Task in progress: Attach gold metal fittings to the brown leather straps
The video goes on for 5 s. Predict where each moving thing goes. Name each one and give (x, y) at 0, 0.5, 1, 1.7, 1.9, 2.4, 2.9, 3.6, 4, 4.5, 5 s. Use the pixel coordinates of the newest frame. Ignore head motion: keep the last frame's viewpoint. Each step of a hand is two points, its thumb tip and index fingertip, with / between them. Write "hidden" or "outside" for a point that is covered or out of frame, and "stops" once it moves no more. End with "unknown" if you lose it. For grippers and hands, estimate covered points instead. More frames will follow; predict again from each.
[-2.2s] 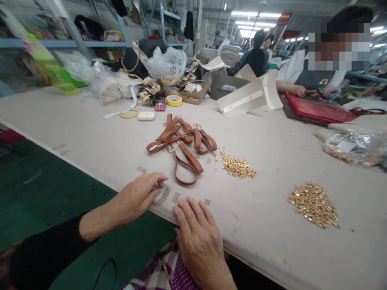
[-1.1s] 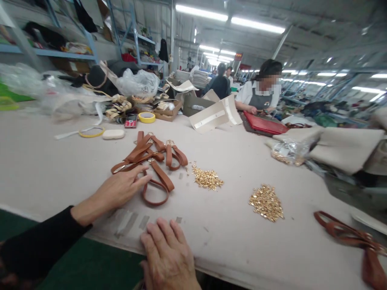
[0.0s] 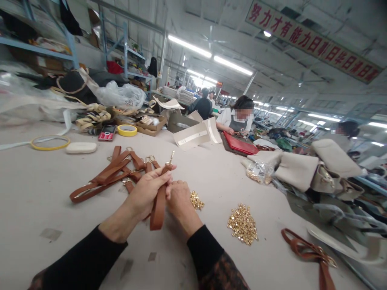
brown leather loop strap with gold clasp: (161, 197) (169, 198) (176, 198) (172, 207) (174, 205) (178, 206) (175, 216) (179, 213) (179, 213) (180, 216) (177, 207)
right hand: (168, 191)/(167, 191) (168, 199)/(169, 198) (189, 195)/(187, 194) (187, 200)/(186, 201) (188, 201)/(189, 201) (194, 198)/(199, 197) (238, 232)/(235, 222) outside outside outside outside

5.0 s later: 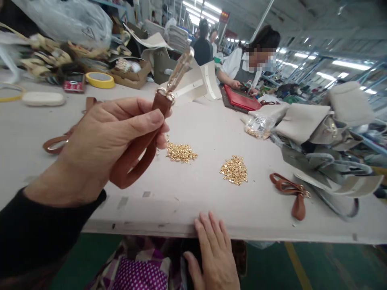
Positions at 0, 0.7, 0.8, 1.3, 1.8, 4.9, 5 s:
brown leather loop strap with gold clasp: (143, 141) (192, 178) (190, 180) (189, 182) (192, 179) hidden hidden
brown leather loop strap with gold clasp: (120, 147) (120, 147) (120, 147) (120, 147) (120, 147) (137, 149) (154, 149)
left hand: (166, 123)/(164, 126) (216, 164)/(210, 169) (214, 164)/(208, 169) (212, 164)/(209, 169) (207, 164)/(206, 172) unknown
right hand: (196, 248)/(196, 222) (223, 203)/(218, 196) (234, 191)/(228, 185) (225, 178)/(223, 180) (214, 170)/(210, 169) (148, 136)/(148, 137) (166, 134)/(168, 137)

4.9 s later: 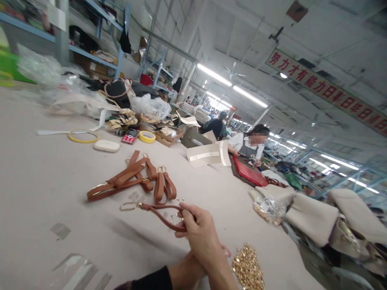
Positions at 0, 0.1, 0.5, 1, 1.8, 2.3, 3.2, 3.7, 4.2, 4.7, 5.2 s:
brown leather loop strap with gold clasp: (163, 216) (181, 222) (230, 242) (205, 234) (204, 251) (211, 273) (225, 273) (218, 282) (213, 281) (220, 278) (221, 270)
right hand: (182, 209)/(177, 205) (200, 215)/(195, 211) (237, 251)/(224, 240) (208, 265)/(201, 251) (218, 264)/(209, 258) (234, 263)/(229, 260) (231, 272)/(235, 275) outside/(276, 288) outside/(264, 287) (244, 285)/(241, 282) (242, 279)/(237, 281)

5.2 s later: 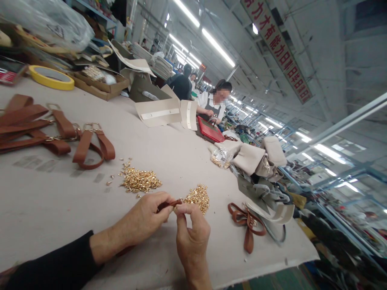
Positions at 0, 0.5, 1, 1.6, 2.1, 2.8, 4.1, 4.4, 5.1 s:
brown leather loop strap with gold clasp: (158, 211) (164, 209) (171, 207) (177, 231) (245, 239) hidden (244, 235) stops
brown leather loop strap with gold clasp: (105, 147) (105, 147) (105, 147) (105, 147) (105, 147) (105, 147) (106, 141) (117, 151) (139, 172)
left hand: (172, 207)/(175, 212) (180, 211)/(173, 218) (176, 207)/(171, 216) (177, 209)/(180, 202) (154, 176)/(154, 174) (146, 175)/(151, 170) (127, 142)/(126, 133) unknown
right hand: (183, 211)/(177, 214) (179, 210)/(185, 206) (174, 212)/(166, 205) (199, 216)/(193, 211) (249, 218)/(249, 219) (161, 208)/(156, 214) (168, 205)/(164, 200) (159, 206)/(157, 203) (177, 201)/(171, 197)

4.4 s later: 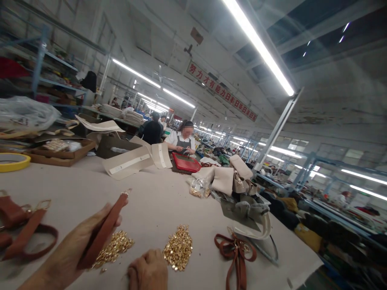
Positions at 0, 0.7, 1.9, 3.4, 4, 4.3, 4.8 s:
brown leather loop strap with gold clasp: (78, 223) (102, 239) (110, 241) (119, 243) (120, 243) stops
right hand: (134, 276)/(130, 272) (151, 258)/(145, 256) (131, 261)/(125, 260) (135, 241)/(136, 242) (132, 239)/(138, 241) (134, 241)/(141, 241) (136, 239)/(142, 239)

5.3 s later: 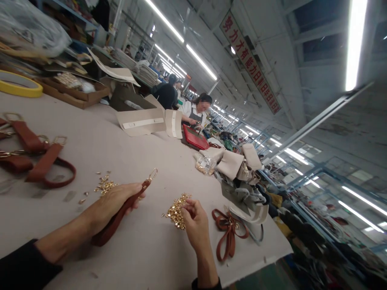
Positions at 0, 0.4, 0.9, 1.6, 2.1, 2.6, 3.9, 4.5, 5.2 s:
brown leather loop strap with gold clasp: (120, 216) (123, 215) (122, 216) (121, 216) (135, 202) (135, 201) (136, 206) (142, 205) (147, 212)
left hand: (146, 184)/(147, 196) (149, 196)/(149, 196) unknown
right hand: (183, 208)/(184, 202) (170, 217)/(162, 212) (162, 225)/(155, 221) (173, 218)/(165, 212) (168, 214)/(163, 214) (163, 217)/(157, 213) (157, 202)/(153, 204) (159, 207)/(163, 200) (159, 210)/(155, 205)

